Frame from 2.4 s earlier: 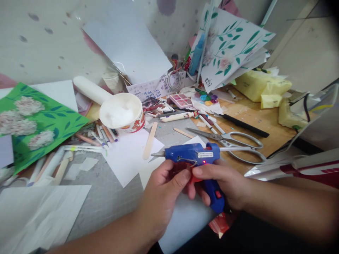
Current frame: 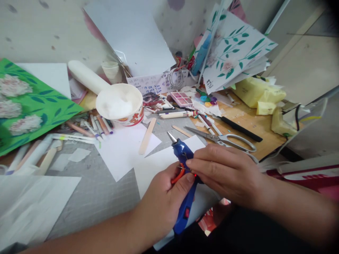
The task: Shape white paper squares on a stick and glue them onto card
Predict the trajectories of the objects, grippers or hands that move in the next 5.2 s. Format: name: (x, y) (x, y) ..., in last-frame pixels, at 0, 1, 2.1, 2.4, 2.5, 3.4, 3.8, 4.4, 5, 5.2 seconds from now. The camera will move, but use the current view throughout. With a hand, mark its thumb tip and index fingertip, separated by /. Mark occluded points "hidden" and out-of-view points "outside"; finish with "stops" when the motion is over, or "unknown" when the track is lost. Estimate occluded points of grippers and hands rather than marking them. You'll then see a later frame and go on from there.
left hand: (196, 172)/(199, 175) (199, 174)/(199, 180) (198, 174)/(198, 182) (190, 166)/(203, 185) (191, 166)/(204, 184) (189, 166)/(201, 170) (188, 166)/(195, 160) (189, 166)/(196, 168) (188, 163)/(197, 172) (189, 163)/(196, 175)
right hand: (199, 171)/(189, 168) (199, 174)/(192, 175) (198, 173)/(194, 176) (196, 170)/(190, 170) (197, 171)/(190, 172) (194, 169)/(191, 171) (190, 167)/(186, 164) (189, 167)/(194, 174) (192, 165)/(192, 170) (192, 167)/(188, 167)

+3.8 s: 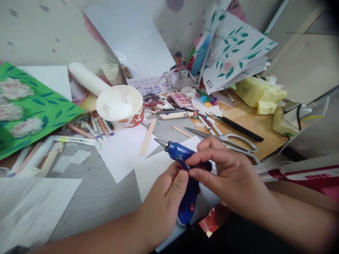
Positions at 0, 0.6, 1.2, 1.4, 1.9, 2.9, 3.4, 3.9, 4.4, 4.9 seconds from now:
left hand: (188, 167)/(196, 161) (189, 167)/(197, 169) (189, 164)/(198, 173) (189, 165)/(197, 176) (191, 168)/(196, 173) (195, 174)/(197, 166) (196, 177)/(199, 172) (196, 175)/(199, 176) (194, 174)/(197, 173) (192, 173)/(194, 167)
right hand: (190, 169)/(187, 166) (190, 168)/(195, 176) (193, 166)/(192, 171) (193, 169)/(189, 168) (198, 171)/(190, 173) (201, 177)/(190, 172) (196, 171)/(189, 166) (196, 173)/(190, 174) (192, 168)/(187, 171) (190, 167)/(185, 162)

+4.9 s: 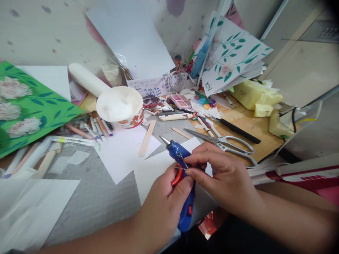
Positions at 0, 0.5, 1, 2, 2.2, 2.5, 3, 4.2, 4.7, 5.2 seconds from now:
left hand: (192, 174)/(193, 168) (191, 174)/(193, 175) (195, 175)/(194, 182) (194, 176)/(200, 173) (194, 176)/(200, 174) (193, 176)/(198, 179) (195, 174)/(201, 172) (195, 177)/(200, 174) (197, 180)/(196, 165) (196, 181)/(193, 174)
right hand: (189, 168)/(185, 163) (189, 169)/(195, 175) (197, 171)/(187, 169) (198, 172)/(196, 177) (198, 172)/(195, 177) (199, 171)/(194, 176) (195, 171)/(187, 176) (196, 168)/(186, 174) (190, 170)/(193, 171) (185, 177)/(184, 174)

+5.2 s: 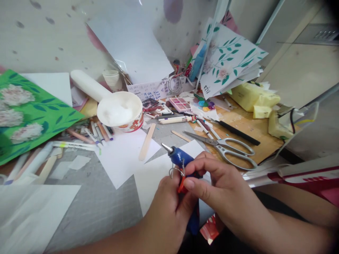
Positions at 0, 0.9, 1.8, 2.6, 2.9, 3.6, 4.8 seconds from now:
blue hot glue gun: (187, 167) (186, 173) (187, 167) (186, 169) (187, 169) (190, 172) (196, 165)
left hand: (195, 185)/(193, 177) (203, 189)/(202, 180) (201, 187)/(201, 174) (200, 185)/(203, 171) (201, 189)/(206, 176) (199, 185)/(199, 178) (197, 184)/(196, 176)
right hand: (184, 181)/(183, 178) (191, 171)/(182, 178) (191, 174)/(184, 173) (192, 179)/(189, 182) (194, 174)/(190, 183) (203, 163)/(204, 171) (201, 190)/(199, 183)

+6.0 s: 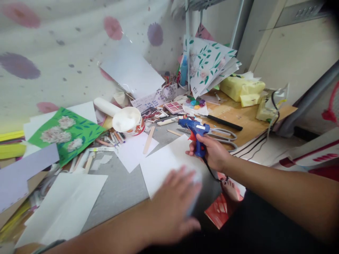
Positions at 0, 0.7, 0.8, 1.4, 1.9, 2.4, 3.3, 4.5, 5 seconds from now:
blue hot glue gun: (197, 129) (193, 154) (190, 157) (196, 176) (196, 171) (194, 171) (196, 171) (195, 170) (192, 168)
left hand: (200, 223)/(203, 192) (180, 196)/(185, 191) (176, 192)/(184, 193) (175, 183)/(181, 184) (172, 186)/(180, 192) (175, 188)/(180, 191) (175, 190)/(179, 197) stops
right hand: (195, 135)/(197, 140) (190, 165)/(189, 157) (191, 168)/(183, 157) (191, 176)/(193, 174) (193, 167)/(199, 171) (192, 164)/(196, 170) (193, 165)/(199, 172) (191, 164)/(197, 170) (190, 165)/(193, 168)

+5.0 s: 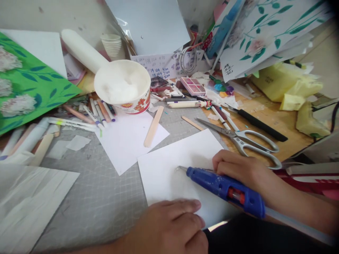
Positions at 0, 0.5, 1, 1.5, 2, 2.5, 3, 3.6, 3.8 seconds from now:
blue hot glue gun: (223, 188) (223, 185) (223, 183) (225, 181) (226, 183) (228, 182) (229, 187) (228, 195) (226, 196)
left hand: (202, 235)/(203, 242) (217, 253)/(203, 240) (215, 251)/(202, 238) (216, 253)/(202, 240) outside/(203, 239) (214, 253)/(203, 240) (214, 252)/(201, 239) (214, 253)/(202, 239) outside/(203, 241)

